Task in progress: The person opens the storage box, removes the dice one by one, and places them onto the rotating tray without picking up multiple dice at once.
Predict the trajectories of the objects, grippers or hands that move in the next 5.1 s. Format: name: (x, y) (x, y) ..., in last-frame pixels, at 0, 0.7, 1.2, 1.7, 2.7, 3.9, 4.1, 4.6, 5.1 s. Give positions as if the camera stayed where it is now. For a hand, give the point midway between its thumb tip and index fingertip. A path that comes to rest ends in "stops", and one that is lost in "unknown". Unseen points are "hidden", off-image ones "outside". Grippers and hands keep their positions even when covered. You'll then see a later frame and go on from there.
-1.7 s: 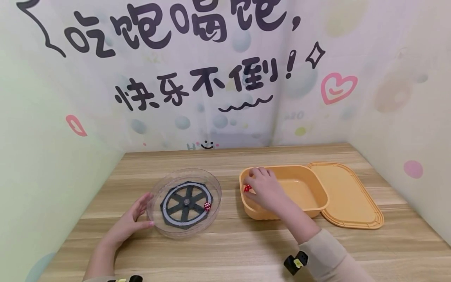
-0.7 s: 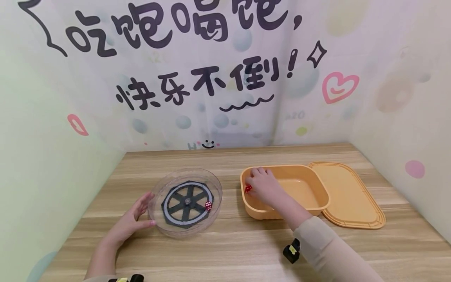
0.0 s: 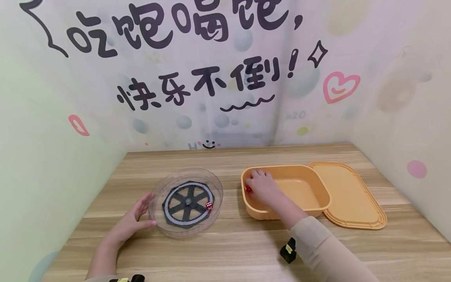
red die with white pips: (249, 190) (250, 191) (251, 192) (251, 189) (247, 186) (223, 196) (218, 199) (208, 207) (202, 213)
right hand: (249, 190) (250, 191) (251, 192) (251, 189) (246, 188) (222, 198) (217, 201) (206, 208) (201, 214)

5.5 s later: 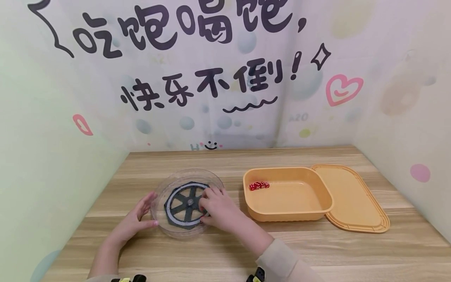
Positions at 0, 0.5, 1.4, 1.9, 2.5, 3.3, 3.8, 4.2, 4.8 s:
right hand: (202, 215) (201, 211) (213, 200) (221, 197) (241, 191) (252, 187) stops

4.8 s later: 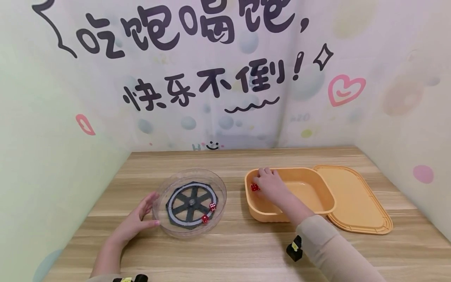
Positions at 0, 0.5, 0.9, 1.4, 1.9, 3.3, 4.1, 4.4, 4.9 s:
red die with white pips: (254, 187) (255, 188) (257, 190) (257, 191) (258, 189) (249, 188) (232, 195) (225, 199) (215, 206)
right hand: (254, 188) (255, 189) (257, 192) (258, 194) (258, 192) (249, 190) (230, 198) (223, 202) (214, 208)

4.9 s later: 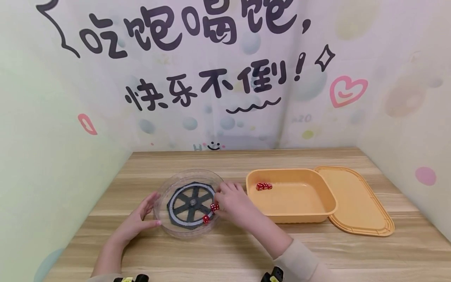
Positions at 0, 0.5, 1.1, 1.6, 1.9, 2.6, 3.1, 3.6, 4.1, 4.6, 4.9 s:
right hand: (215, 208) (212, 211) (211, 210) (216, 206) (220, 203) (229, 200) (238, 196) (247, 195) (253, 192) (258, 189) (258, 189)

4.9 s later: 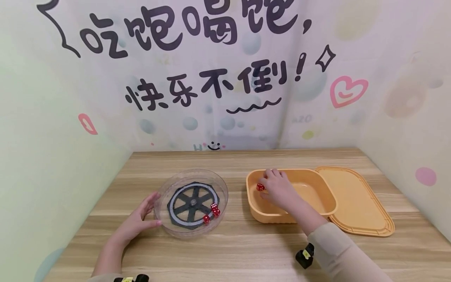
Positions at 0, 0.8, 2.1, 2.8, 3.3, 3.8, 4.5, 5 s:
red die with white pips: (260, 187) (260, 187) (264, 190) (261, 186) (255, 184) (244, 188) (227, 195) (218, 199)
right hand: (258, 189) (259, 189) (261, 194) (259, 189) (254, 188) (243, 193) (224, 198) (217, 202)

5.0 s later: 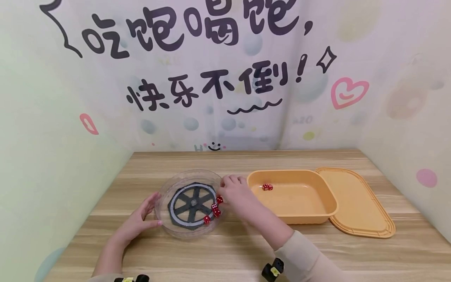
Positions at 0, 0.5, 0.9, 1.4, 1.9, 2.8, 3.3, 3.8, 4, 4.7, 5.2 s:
red die with white pips: (219, 200) (213, 203) (210, 205) (208, 208) stops
right hand: (218, 202) (212, 205) (208, 206) (206, 208) (206, 206) (217, 202) (227, 201) (237, 199) (239, 198) (251, 193) (258, 192)

